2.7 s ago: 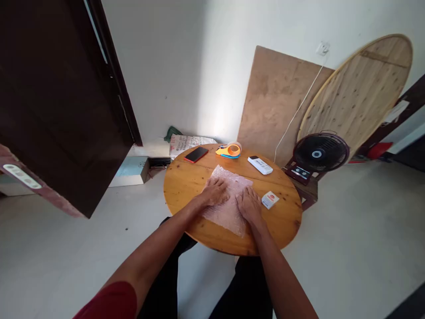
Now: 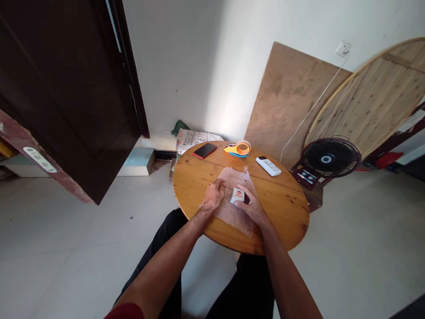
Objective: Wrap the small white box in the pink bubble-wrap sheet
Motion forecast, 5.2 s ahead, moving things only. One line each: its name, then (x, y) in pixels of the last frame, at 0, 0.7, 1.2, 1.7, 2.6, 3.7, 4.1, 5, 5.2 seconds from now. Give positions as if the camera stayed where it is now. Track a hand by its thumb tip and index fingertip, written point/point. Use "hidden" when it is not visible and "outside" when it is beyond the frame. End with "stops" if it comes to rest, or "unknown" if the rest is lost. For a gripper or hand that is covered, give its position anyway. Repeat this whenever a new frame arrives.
pink bubble-wrap sheet: (233, 198) (233, 198) (233, 198) (233, 198) (232, 198) (239, 189) stops
left hand: (222, 188)/(226, 182) (222, 187)/(226, 183) (222, 188)/(226, 184) (218, 196)/(224, 191) (221, 216)/(220, 220) (232, 184)/(234, 184) (239, 193)/(235, 189) (237, 190)/(235, 191) (237, 190)/(234, 191)
right hand: (237, 202)/(239, 185) (237, 202)/(239, 191) (237, 202)/(238, 189) (238, 202)/(239, 186) (238, 201)/(239, 188) (244, 197)/(246, 190) (245, 194)/(244, 195) stops

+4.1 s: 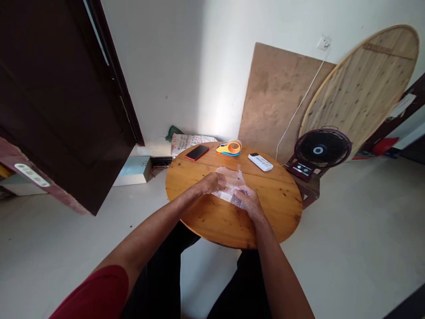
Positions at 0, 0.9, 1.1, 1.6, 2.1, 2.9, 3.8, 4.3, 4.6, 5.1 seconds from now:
left hand: (228, 190)/(225, 187) (227, 188)/(225, 189) (227, 188)/(224, 189) (225, 188)/(227, 185) (226, 188)/(227, 185) (216, 187)/(207, 181) (227, 190)/(225, 190) (227, 192)/(228, 194) (226, 197)/(228, 198) (227, 197)/(228, 199)
right hand: (234, 191)/(234, 192) (234, 190)/(236, 192) (234, 190)/(236, 192) (236, 190)/(237, 190) (228, 194)/(226, 192) (229, 193)/(225, 190) (229, 194)/(227, 187) (233, 194)/(231, 183) (239, 191)/(235, 182) (243, 192)/(244, 187)

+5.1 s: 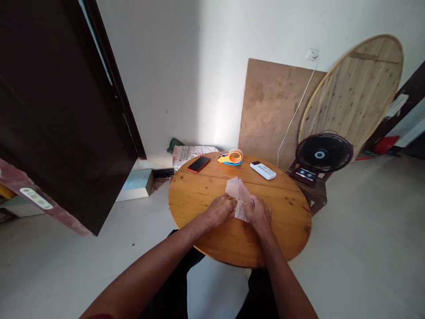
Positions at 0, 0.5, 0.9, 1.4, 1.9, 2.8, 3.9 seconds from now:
right hand: (248, 204)/(249, 198) (250, 202)/(251, 194) (240, 197)/(238, 191) (239, 209)/(234, 195) (236, 210)/(233, 193) (239, 188)/(236, 188) (240, 186)/(238, 186)

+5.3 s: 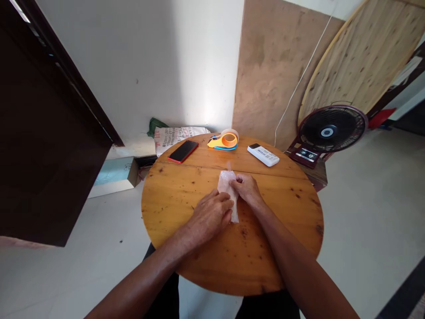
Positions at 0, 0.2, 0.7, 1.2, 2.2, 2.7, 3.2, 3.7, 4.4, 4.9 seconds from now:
pink bubble-wrap sheet: (228, 194) (228, 192) (229, 192) (229, 198) (229, 214) (227, 220) (228, 220) (227, 207) (227, 212) (227, 213)
small white box: hidden hidden hidden (228, 202) (229, 216) (227, 220) (228, 221) (226, 214) (226, 219) (226, 219)
left hand: (229, 210)/(234, 212) (228, 211)/(234, 211) (229, 211)/(234, 205) (227, 211)/(231, 204) (223, 211)/(228, 203) (214, 225)/(226, 209) (225, 222)/(228, 210) (225, 200)/(217, 188) (218, 208)/(226, 202) (218, 211)/(226, 204)
right hand: (232, 182)/(235, 187) (233, 179)/(235, 184) (230, 185)/(228, 184) (233, 197)/(234, 195) (234, 218)/(228, 216) (237, 227)/(227, 217) (236, 223)/(231, 215) (234, 204)/(230, 204) (229, 205)/(225, 203) (227, 207)/(223, 205)

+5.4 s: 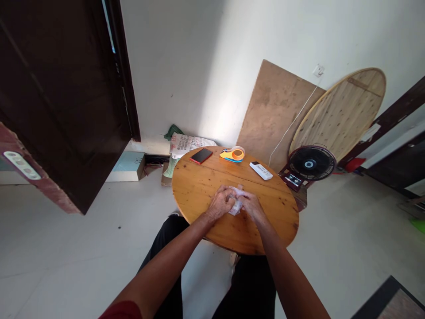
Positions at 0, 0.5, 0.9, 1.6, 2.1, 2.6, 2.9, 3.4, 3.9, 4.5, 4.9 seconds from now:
right hand: (238, 196)/(233, 196) (238, 197)/(234, 197) (237, 206)/(234, 196) (234, 212)/(233, 198) (238, 202)/(234, 196) (238, 199)/(234, 195) (237, 199)/(233, 196) (238, 200)/(234, 195) (241, 197)/(239, 190) (240, 200)/(235, 199) (239, 205)/(234, 203)

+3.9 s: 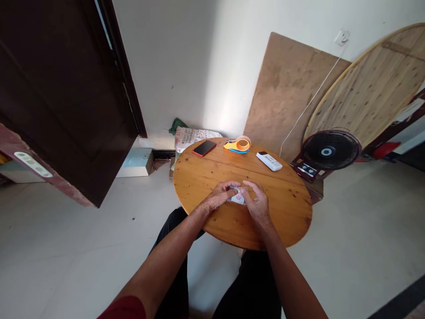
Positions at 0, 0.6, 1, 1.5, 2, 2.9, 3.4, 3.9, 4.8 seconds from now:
right hand: (244, 189)/(243, 183) (243, 193)/(238, 192) (243, 198)/(237, 196) (252, 187)/(251, 180) (246, 190)/(243, 185) (244, 192)/(240, 189) (244, 195)/(240, 194) (247, 197)/(248, 179) (245, 198)/(246, 181)

